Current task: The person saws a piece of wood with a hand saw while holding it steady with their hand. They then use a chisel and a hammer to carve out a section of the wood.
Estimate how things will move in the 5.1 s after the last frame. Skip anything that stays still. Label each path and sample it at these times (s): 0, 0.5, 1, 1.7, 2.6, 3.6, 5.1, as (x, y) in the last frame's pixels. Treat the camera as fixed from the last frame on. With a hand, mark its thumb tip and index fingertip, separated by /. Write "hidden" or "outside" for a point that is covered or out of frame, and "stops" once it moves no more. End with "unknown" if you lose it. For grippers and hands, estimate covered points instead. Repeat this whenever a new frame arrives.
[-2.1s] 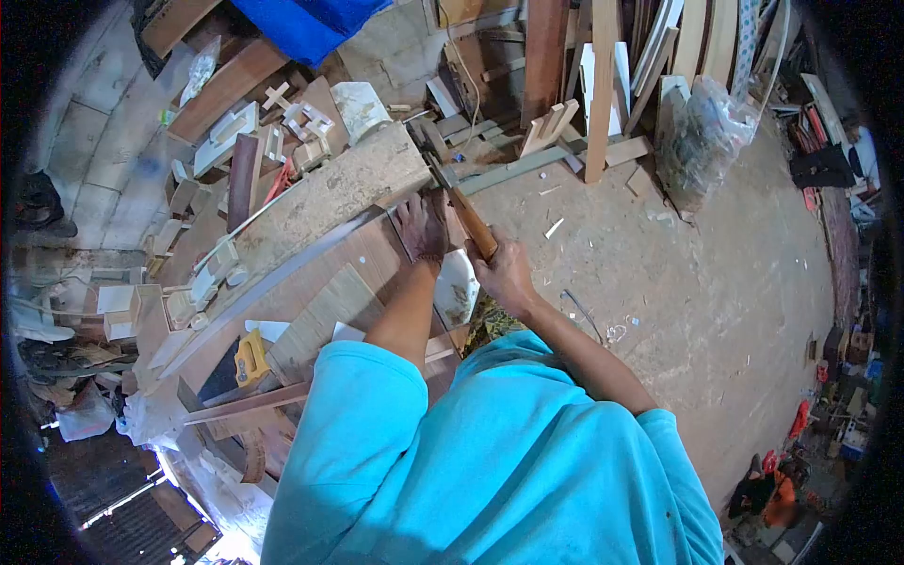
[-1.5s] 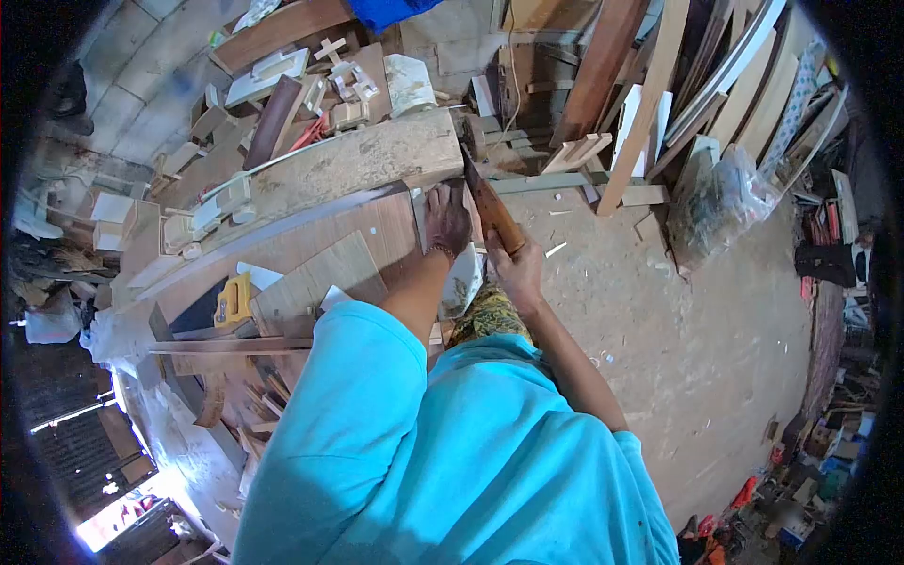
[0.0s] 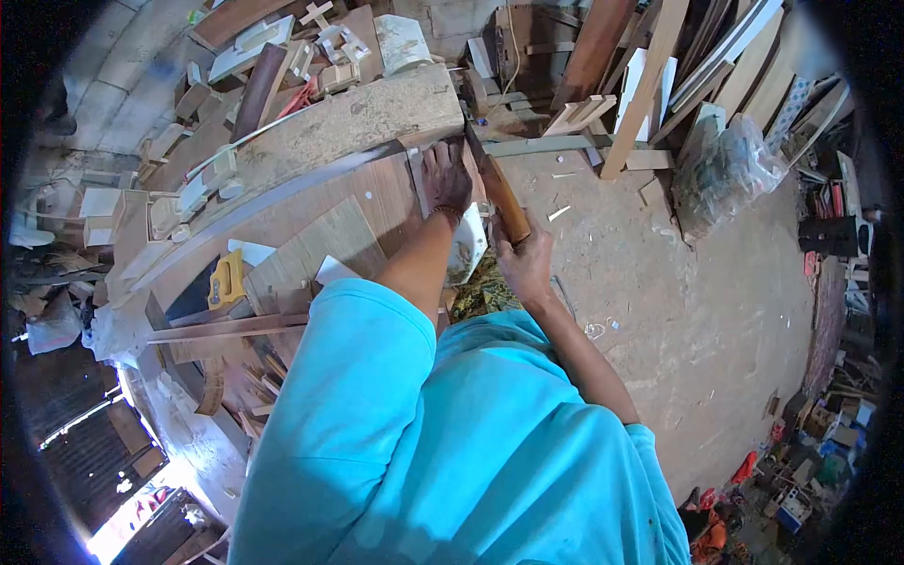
hand saw with wooden handle: (489, 171) (486, 162) (486, 150) (486, 137) (484, 140) (490, 142) (492, 164)
right hand: (496, 223)/(503, 216) (489, 218)/(499, 205) (492, 194)/(501, 189) (496, 174)/(502, 171) (496, 171)/(500, 183) (487, 171)/(497, 173) (499, 208)/(505, 211)

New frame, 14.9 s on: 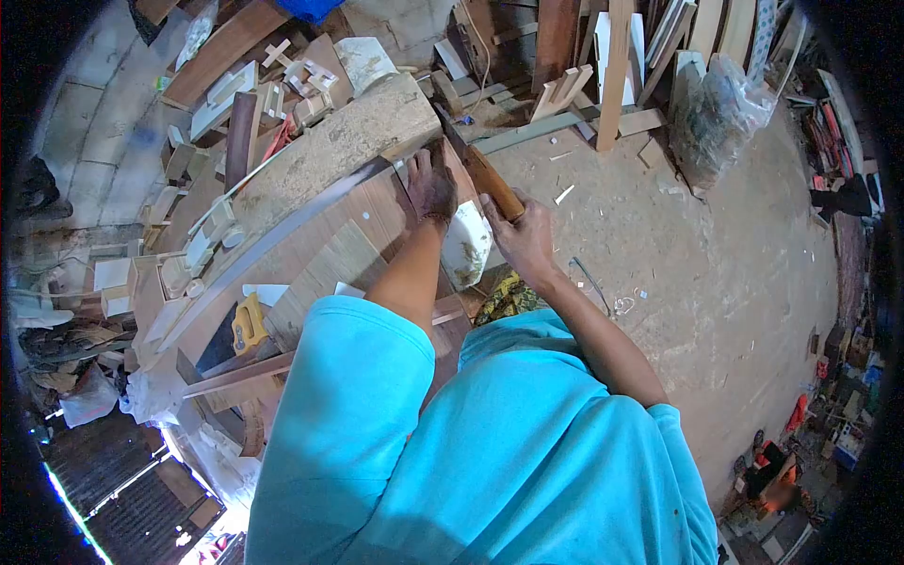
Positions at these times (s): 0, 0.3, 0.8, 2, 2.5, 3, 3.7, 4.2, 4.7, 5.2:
hand saw with wooden handle: (475, 162) (473, 162) (478, 160) (457, 157) (457, 155) (457, 155) (457, 158) (458, 149) (469, 156) (461, 155)
right hand: (484, 201)/(494, 198) (481, 204)/(491, 204) (490, 193)/(496, 201) (471, 189)/(480, 197) (472, 190)/(483, 197) (469, 190)/(482, 196) (469, 192)/(481, 200) (467, 182)/(480, 187) (486, 189)/(493, 200) (472, 186)/(483, 189)

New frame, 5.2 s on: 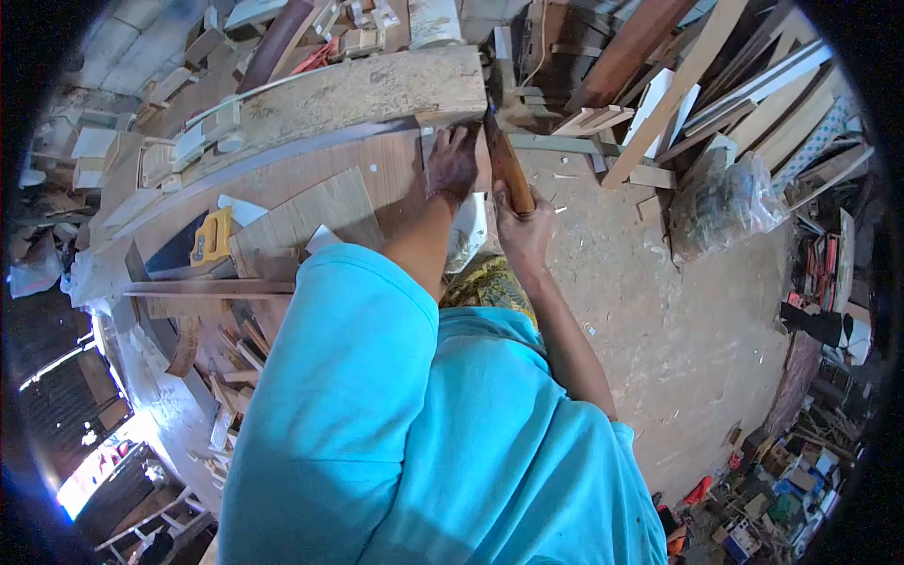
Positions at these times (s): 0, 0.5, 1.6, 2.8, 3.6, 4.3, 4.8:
hand saw with wooden handle: (501, 151) (506, 158) (506, 144) (511, 143) (508, 150) (517, 163) (511, 164)
right hand: (501, 186)/(507, 191) (503, 197)/(509, 204) (505, 178)/(512, 186) (517, 168)/(519, 181) (507, 184)/(511, 189) (518, 207)/(516, 215) (513, 209)/(515, 214)

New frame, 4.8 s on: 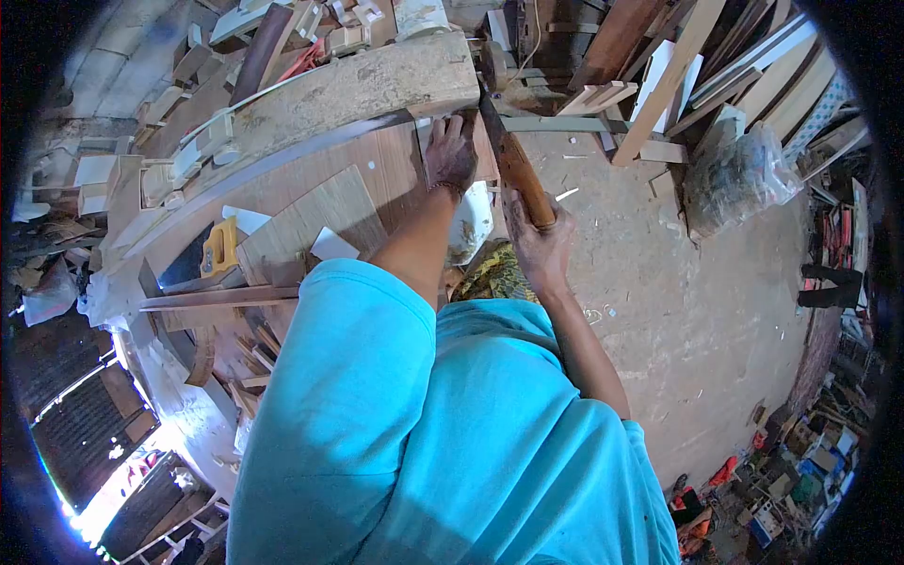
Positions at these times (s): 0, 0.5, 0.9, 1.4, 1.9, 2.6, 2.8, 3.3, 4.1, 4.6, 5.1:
hand saw with wooden handle: (507, 150) (498, 132) (502, 140) (510, 136) (505, 150) (509, 144) (514, 147) (514, 146) (504, 146) (529, 131) (522, 146)
right hand: (513, 196)/(516, 201) (500, 165)/(507, 175) (502, 182)/(509, 186) (521, 169)/(527, 175) (508, 192)/(516, 198) (518, 188)/(523, 189) (516, 190)/(519, 195) (514, 193)/(516, 194) (497, 204)/(507, 196) (527, 173)/(534, 171) (523, 187)/(528, 186)

